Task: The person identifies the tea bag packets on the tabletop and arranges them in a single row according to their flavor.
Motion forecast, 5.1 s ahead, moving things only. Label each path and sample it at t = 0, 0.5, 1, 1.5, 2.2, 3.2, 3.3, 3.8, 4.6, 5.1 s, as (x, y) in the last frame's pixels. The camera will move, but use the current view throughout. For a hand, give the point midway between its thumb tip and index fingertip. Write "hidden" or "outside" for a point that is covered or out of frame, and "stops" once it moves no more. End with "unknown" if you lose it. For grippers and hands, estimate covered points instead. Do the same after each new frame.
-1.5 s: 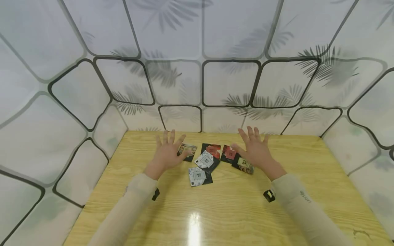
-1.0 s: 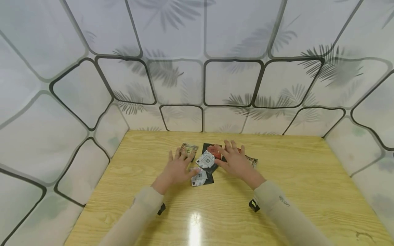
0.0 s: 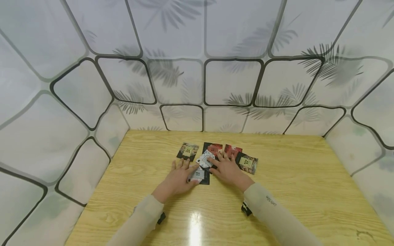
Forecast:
white and black tea bag packet: (198, 176) (196, 175) (196, 175) (194, 175) (188, 176) (181, 183) stops
white and black tea bag packet: (209, 161) (209, 161) (209, 161) (209, 161) (209, 165) (210, 165) (209, 165) (209, 165) (209, 170) (206, 175)
left hand: (199, 172) (194, 173) (198, 169) (198, 173) (191, 174) (185, 180) stops

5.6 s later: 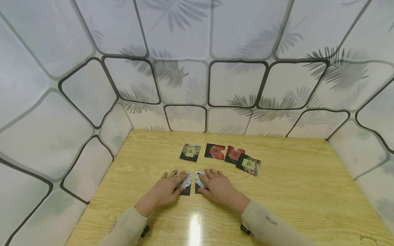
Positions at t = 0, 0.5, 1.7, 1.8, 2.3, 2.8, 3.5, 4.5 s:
yellow and black tea bag packet: (190, 152) (190, 152) (190, 152) (190, 152) (190, 152) (190, 152) (192, 155) (208, 159)
right hand: (199, 182) (197, 185) (195, 175) (194, 172) (190, 158) (188, 154) (191, 159) (206, 164)

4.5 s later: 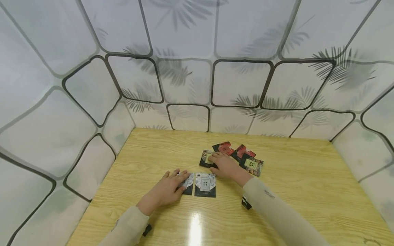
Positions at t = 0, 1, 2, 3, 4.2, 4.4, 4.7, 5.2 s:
yellow and black tea bag packet: (210, 159) (223, 166) (231, 172) (236, 184) stops
right hand: (208, 163) (221, 171) (230, 176) (236, 189) (237, 190) (238, 180) (246, 166) (247, 162)

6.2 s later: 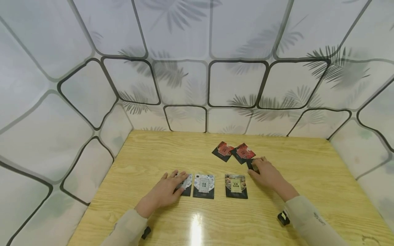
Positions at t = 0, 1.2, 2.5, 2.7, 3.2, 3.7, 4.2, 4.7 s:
yellow and black tea bag packet: (256, 165) (260, 171) (258, 184) (258, 184) (258, 186) stops
right hand: (250, 169) (255, 170) (250, 183) (250, 184) (250, 186) (250, 188) (248, 180) (245, 157)

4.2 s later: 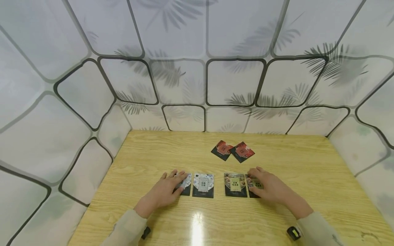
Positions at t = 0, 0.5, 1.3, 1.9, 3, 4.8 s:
red and black tea bag packet: (243, 152) (243, 152) (245, 152) (249, 153) (266, 160) (282, 177)
right hand: (248, 179) (244, 156) (241, 155) (247, 157) (265, 165) (274, 179)

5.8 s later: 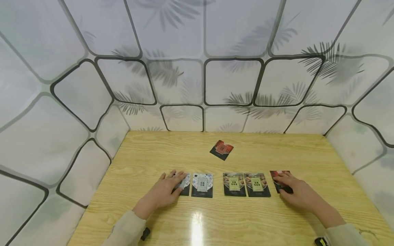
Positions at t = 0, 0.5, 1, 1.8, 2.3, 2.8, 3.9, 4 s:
red and black tea bag packet: (222, 150) (222, 150) (222, 150) (221, 150) (232, 151) (246, 152) (264, 154) (266, 155)

